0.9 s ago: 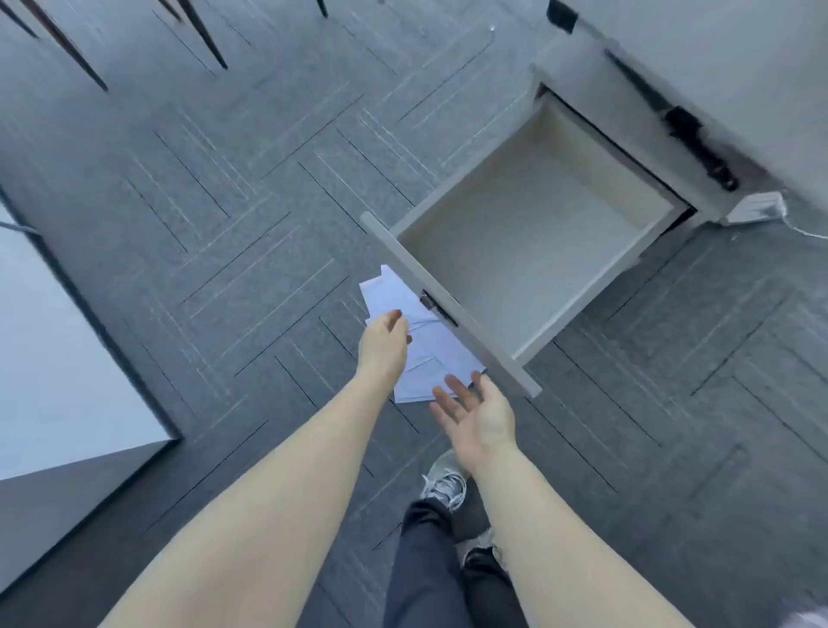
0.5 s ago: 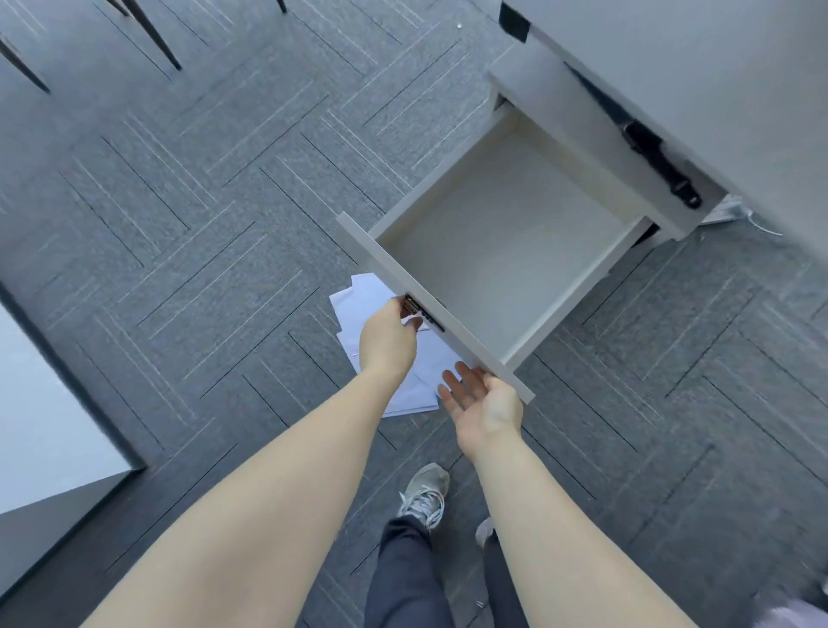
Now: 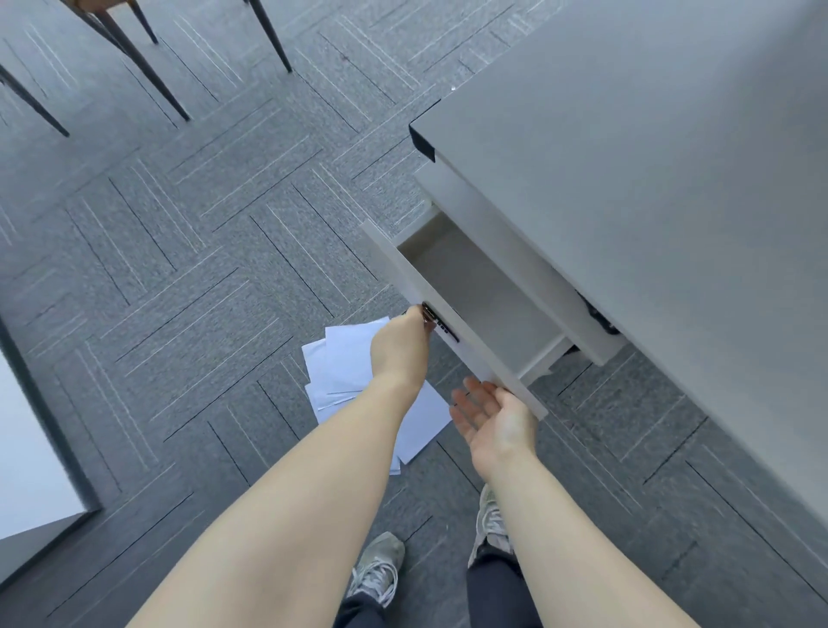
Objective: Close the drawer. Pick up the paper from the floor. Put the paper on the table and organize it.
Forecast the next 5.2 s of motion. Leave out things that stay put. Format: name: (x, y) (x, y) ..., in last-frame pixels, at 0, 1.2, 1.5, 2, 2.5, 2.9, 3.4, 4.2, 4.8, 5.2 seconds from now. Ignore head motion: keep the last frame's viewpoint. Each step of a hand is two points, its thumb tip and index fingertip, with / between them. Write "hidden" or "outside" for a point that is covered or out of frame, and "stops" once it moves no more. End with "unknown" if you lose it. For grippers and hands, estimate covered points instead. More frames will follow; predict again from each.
gray drawer with black lock: (448, 321) (503, 272) (503, 272) (503, 272) (503, 272) (503, 272) (503, 272) (503, 272) hidden hidden
stack of white paper sheets: (366, 388) (366, 388) (366, 388) (384, 398) (382, 399) (379, 400) (389, 413) (306, 382) (729, 111) (809, 284)
left hand: (424, 316)/(419, 321) (425, 328)/(426, 336) (341, 429)/(346, 433) (341, 418)/(315, 424) (339, 427)/(335, 432) (337, 426)/(333, 430) (348, 427)/(340, 432) (252, 424)/(253, 412) (534, 93)/(537, 36) (815, 120)/(795, 82)
right hand: (492, 388)/(478, 383) (477, 359)/(466, 354) (404, 385)/(401, 373) (372, 355)/(377, 329) (362, 349)/(360, 336) (362, 346)/(369, 341) (408, 392)/(418, 382) (354, 334)/(345, 332) outside outside

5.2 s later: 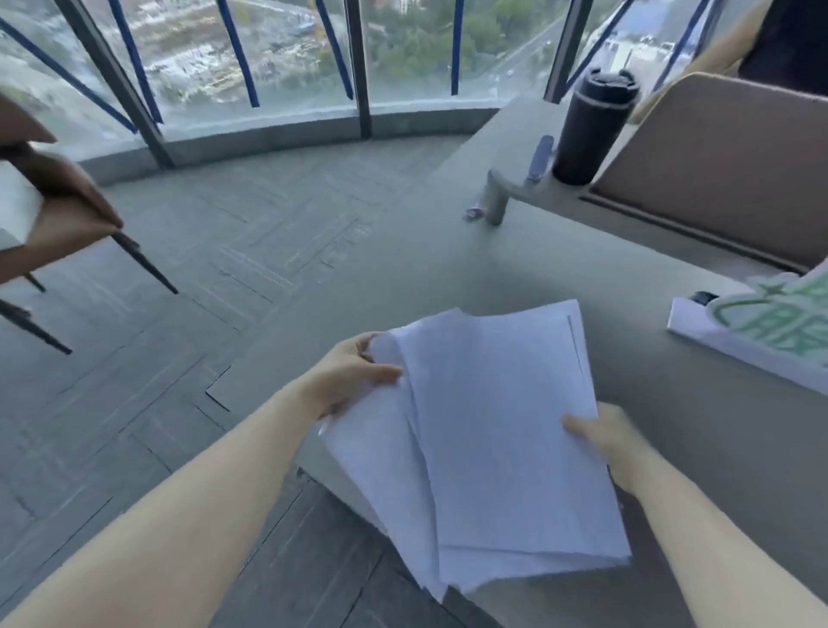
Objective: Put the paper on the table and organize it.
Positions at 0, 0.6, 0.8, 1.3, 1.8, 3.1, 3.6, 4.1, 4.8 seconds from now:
stack of white paper sheets: (485, 447) (496, 408) (492, 388) (503, 424) (581, 244) (553, 273) (537, 315) (547, 296) (523, 335)
left hand: (405, 378)/(405, 348) (337, 337)/(330, 340) (332, 302)/(336, 298) (453, 387)/(430, 374) (516, 286)/(516, 267) (455, 228)/(455, 213) (471, 294)/(471, 280) (471, 269)/(470, 258) (449, 315)/(451, 309)
right hand: (559, 425)/(554, 420) (633, 457)/(629, 455) (611, 456)/(609, 456) (556, 435)/(555, 437) (616, 310)/(621, 287) (678, 287)/(674, 293) (600, 348)/(603, 340) (622, 332)/(632, 317) (596, 384)/(587, 391)

